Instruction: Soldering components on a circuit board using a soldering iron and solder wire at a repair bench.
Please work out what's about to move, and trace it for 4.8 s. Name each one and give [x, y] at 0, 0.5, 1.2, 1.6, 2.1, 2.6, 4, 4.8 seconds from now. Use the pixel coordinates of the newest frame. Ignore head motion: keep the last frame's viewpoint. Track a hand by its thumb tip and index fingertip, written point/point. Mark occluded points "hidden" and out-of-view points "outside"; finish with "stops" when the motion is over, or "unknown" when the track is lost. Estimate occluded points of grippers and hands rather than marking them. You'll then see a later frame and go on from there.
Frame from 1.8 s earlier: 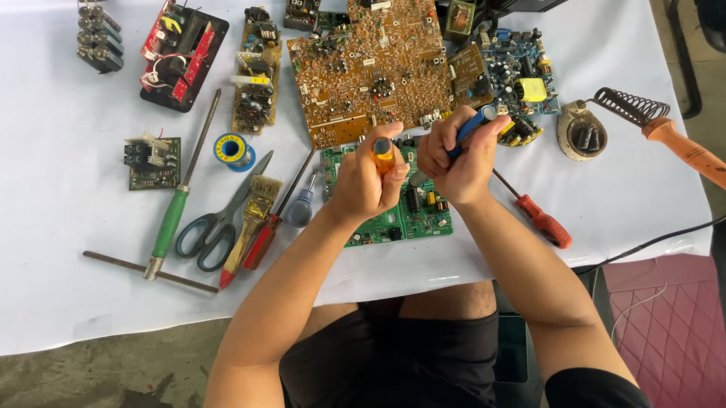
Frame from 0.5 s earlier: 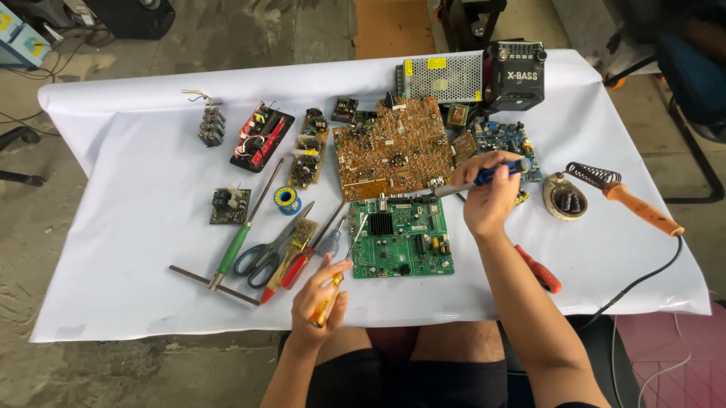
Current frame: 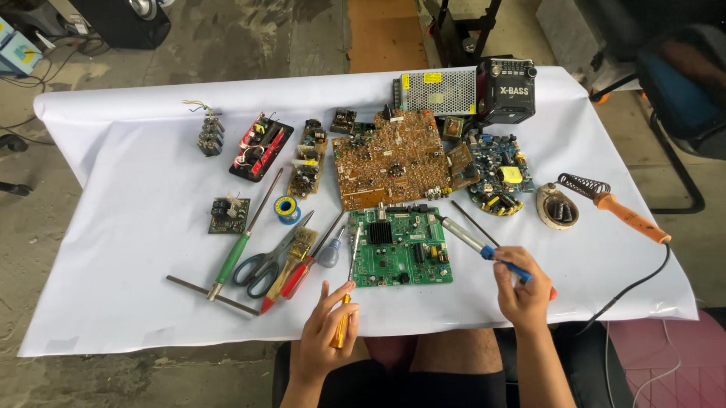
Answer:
yellow-handled screwdriver: [347, 290] [473, 302] [476, 283] [473, 272] [471, 267] [468, 259] stops
blue and silver desoldering pump: [485, 249] [490, 260] [491, 262] [491, 264] [490, 263] stops
green circuit board: [399, 246] [399, 246] [399, 246] [399, 246] [399, 246] [399, 246] [416, 269] [403, 261]
left hand: [354, 315]/[358, 307] [470, 342]/[481, 338] [509, 340]/[500, 313] [515, 334]/[496, 287] [506, 335]/[501, 281] [388, 293]/[374, 265] [365, 301]/[335, 251] [358, 270]/[353, 264]
right hand: [498, 265]/[496, 257] [500, 279]/[500, 274] [496, 277]/[503, 274] [501, 293]/[506, 276] [502, 284]/[508, 280] [463, 299]/[466, 295] [462, 282]/[469, 282] [442, 253]/[451, 229]

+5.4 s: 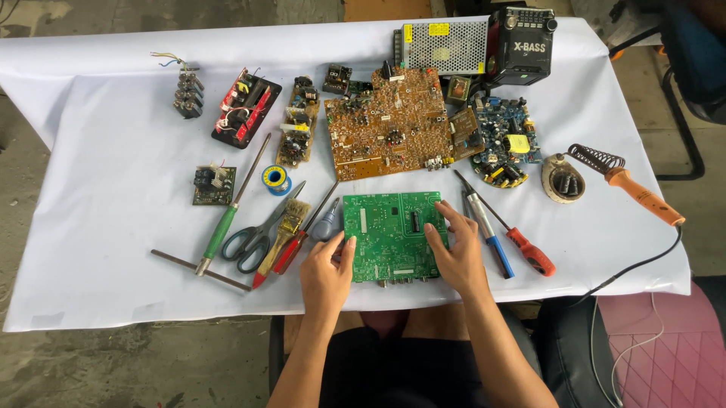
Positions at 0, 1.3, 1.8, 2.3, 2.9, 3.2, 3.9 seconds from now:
green circuit board: [396, 237] [406, 243] [412, 231] [409, 237] [402, 235] [408, 237] [393, 234]
left hand: [354, 241]/[345, 235] [356, 240]/[361, 224] [362, 208]/[370, 193] [363, 219]/[357, 206] [433, 315]/[430, 314] [408, 296]/[410, 311] [355, 244]/[333, 239]
right hand: [427, 228]/[436, 205] [435, 279]/[476, 236] [442, 291]/[481, 252] [448, 293]/[484, 251] [424, 243]/[436, 202] [433, 256]/[441, 230] [408, 271]/[425, 255]

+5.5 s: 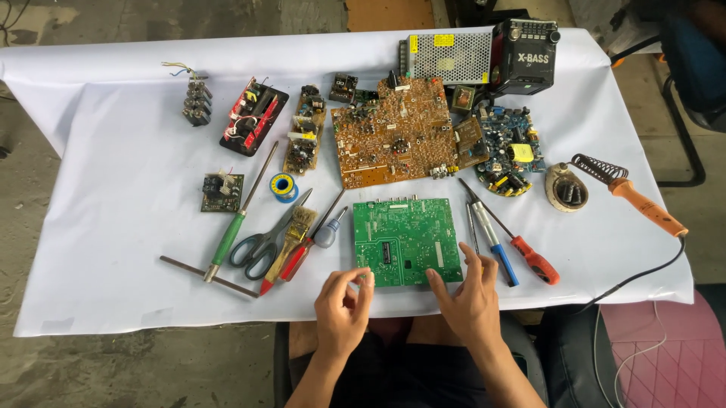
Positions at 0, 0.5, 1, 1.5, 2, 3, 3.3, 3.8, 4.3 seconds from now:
blue and yellow solder wire spool: [284, 187] [284, 187] [284, 187] [284, 187] [291, 190] [383, 293] [382, 289] [367, 275] [352, 246]
right hand: [430, 277]/[460, 245] [429, 276]/[459, 247] [429, 278]/[461, 248] [429, 274]/[461, 246] [429, 276]/[461, 247] [406, 310]/[401, 289] [417, 295]/[413, 292] [452, 267]/[455, 261] [603, 206]/[617, 195]

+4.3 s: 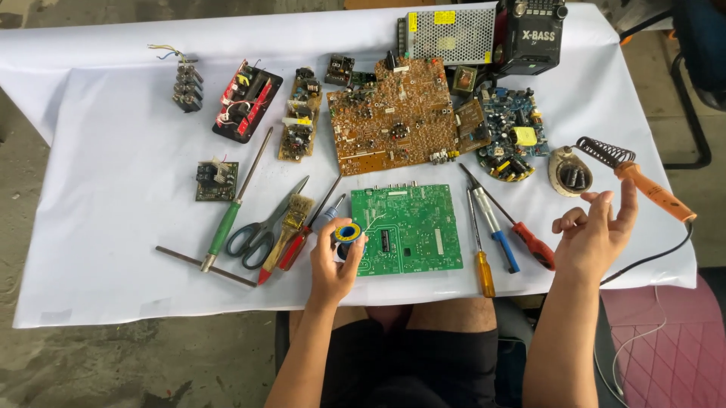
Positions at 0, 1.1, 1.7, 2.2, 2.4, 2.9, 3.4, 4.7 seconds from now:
blue and yellow solder wire spool: [348, 239] [350, 239] [371, 161] [375, 185] [376, 192] [370, 186] [369, 179] [364, 184]
orange-handled soldering iron: [640, 180] [590, 270] [482, 250] [497, 226] [502, 227] [498, 147] [425, 160] [440, 148]
left hand: [361, 242]/[353, 226] [364, 240]/[357, 227] [387, 158]/[385, 147] [389, 184]/[389, 172] [389, 195]/[392, 180] [382, 188]/[383, 166] [379, 180]/[375, 154] [387, 186]/[378, 156]
right hand: [609, 193]/[623, 183] [603, 284]/[605, 267] [466, 263]/[470, 249] [490, 240]/[488, 226] [491, 240]/[493, 226] [481, 163]/[488, 152] [403, 179]/[414, 171] [421, 164]/[433, 152]

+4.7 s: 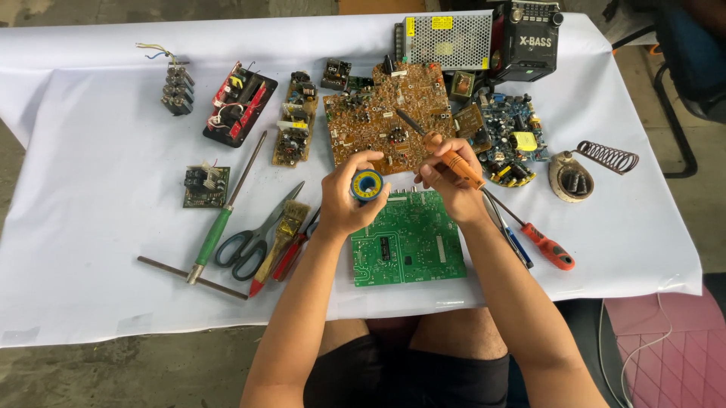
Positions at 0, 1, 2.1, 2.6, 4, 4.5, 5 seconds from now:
blue and yellow solder wire spool: [365, 186] [376, 177] [378, 187] [377, 196] [370, 183] stops
orange-handled soldering iron: [442, 150] [448, 147] [465, 145] [471, 164] [463, 161] stops
left hand: [389, 188]/[380, 157] [401, 178]/[390, 174] [397, 189]/[381, 192] [395, 198]/[374, 203] [381, 185]/[364, 196] [384, 185]/[366, 195] [387, 189]/[367, 195]
right hand: [423, 166]/[435, 154] [433, 153]/[440, 144] [462, 147]/[461, 135] [493, 154]/[466, 155] [485, 134]/[453, 158] stops

